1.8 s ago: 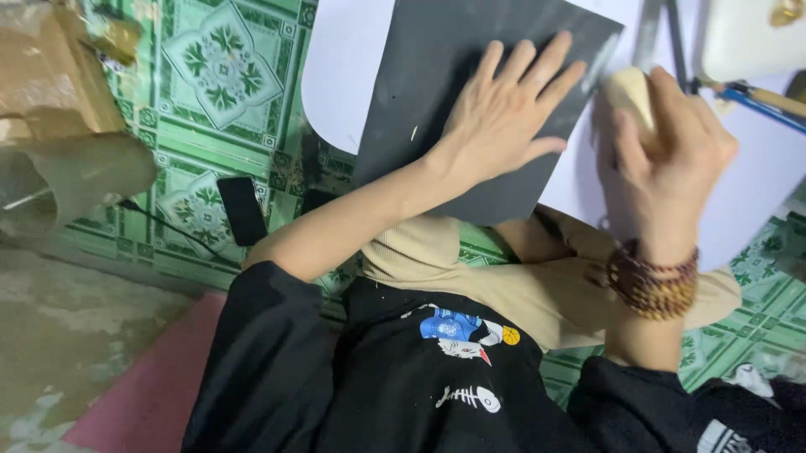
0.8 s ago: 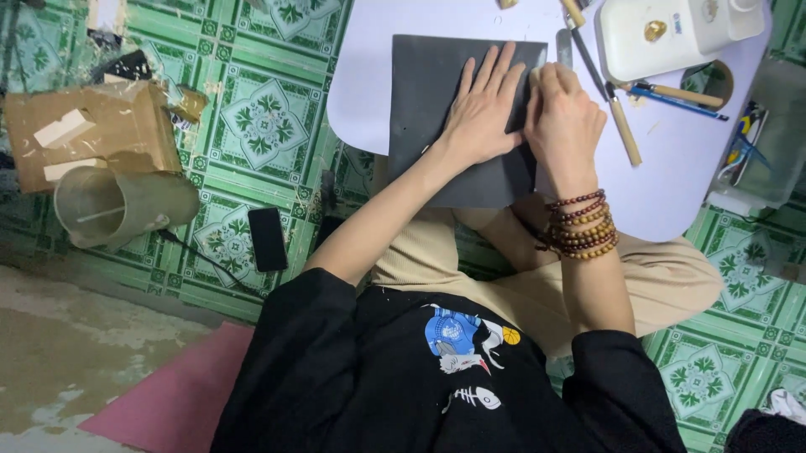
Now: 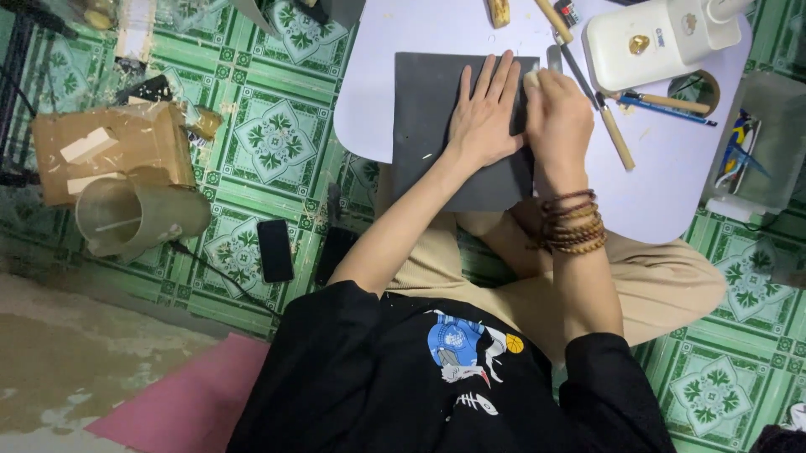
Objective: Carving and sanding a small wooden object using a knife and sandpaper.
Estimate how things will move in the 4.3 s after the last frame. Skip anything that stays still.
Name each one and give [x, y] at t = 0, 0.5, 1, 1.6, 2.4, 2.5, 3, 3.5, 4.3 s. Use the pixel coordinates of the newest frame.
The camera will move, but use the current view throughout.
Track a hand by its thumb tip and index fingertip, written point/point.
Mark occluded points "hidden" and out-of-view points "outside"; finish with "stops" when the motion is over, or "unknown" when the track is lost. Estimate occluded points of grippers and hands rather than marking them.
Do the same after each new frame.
small pale wooden piece: [531, 82] [584, 117] [532, 89] [530, 88] [528, 82] [528, 86] [531, 70] stops
left hand: [532, 131]/[517, 63] [537, 119]/[516, 61] [533, 122]/[517, 60] [525, 127]/[518, 60] [522, 109]/[518, 58] [523, 109]/[518, 55] [525, 113]/[522, 57] [533, 121]/[522, 58] [535, 121]/[522, 56]
right hand: [535, 84]/[534, 83] [606, 111]/[577, 88] [538, 99]/[543, 110] [533, 92]/[534, 101] [532, 90]/[534, 99] [530, 91]/[533, 98] [531, 75]/[531, 82] [533, 73]/[535, 74] [534, 69]/[536, 76]

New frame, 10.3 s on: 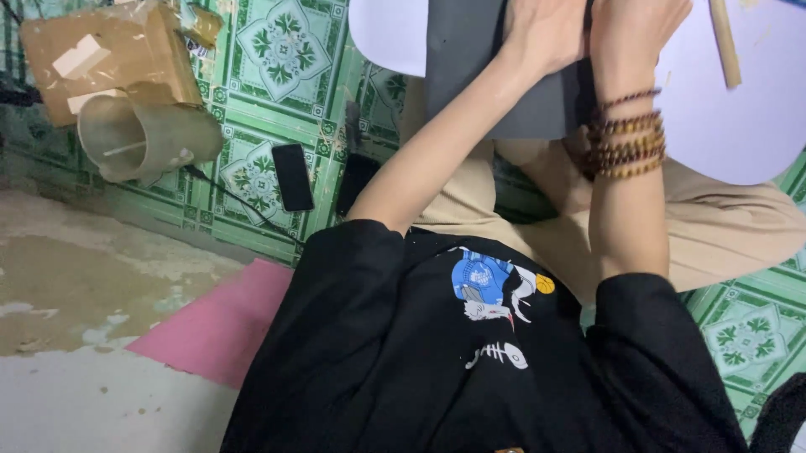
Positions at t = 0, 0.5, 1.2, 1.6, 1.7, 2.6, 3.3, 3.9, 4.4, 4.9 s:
small pale wooden piece: hidden hidden [675, 93] [697, 166] [713, 182] outside outside [649, 6] [648, 14] [648, 14]
right hand: outside/[625, 9] outside [706, 99]/[685, 57] [694, 181]/[701, 148] [726, 197]/[715, 170] outside outside outside [646, 2]/outside [638, 14]/outside

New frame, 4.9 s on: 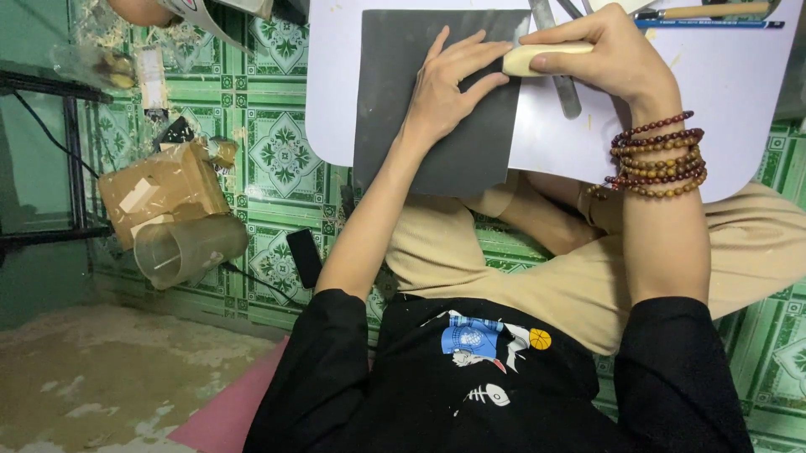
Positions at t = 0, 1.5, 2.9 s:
small pale wooden piece: [542, 59] [565, 28] [653, 20]
left hand: [504, 76]/[509, 46] [493, 62]/[500, 50] [493, 60]/[501, 50]
right hand: [530, 62]/[522, 41] [565, 28]/[581, 17] outside

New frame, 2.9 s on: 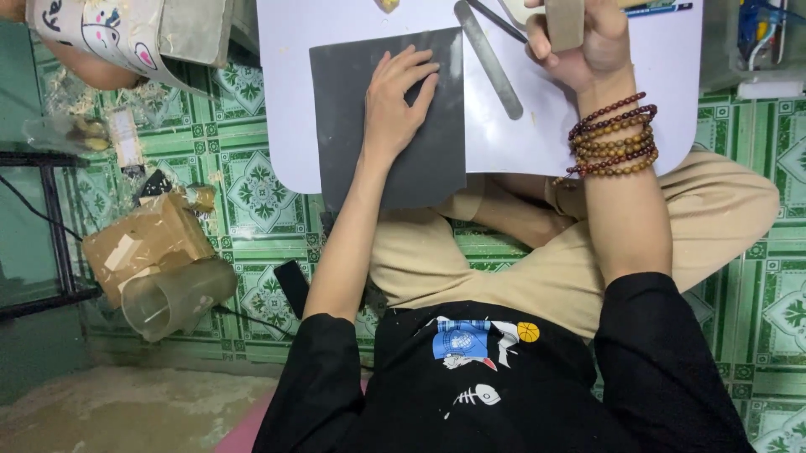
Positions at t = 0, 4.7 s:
small pale wooden piece: [564, 24] [465, 79]
right hand: outside [460, 84]/[455, 59]

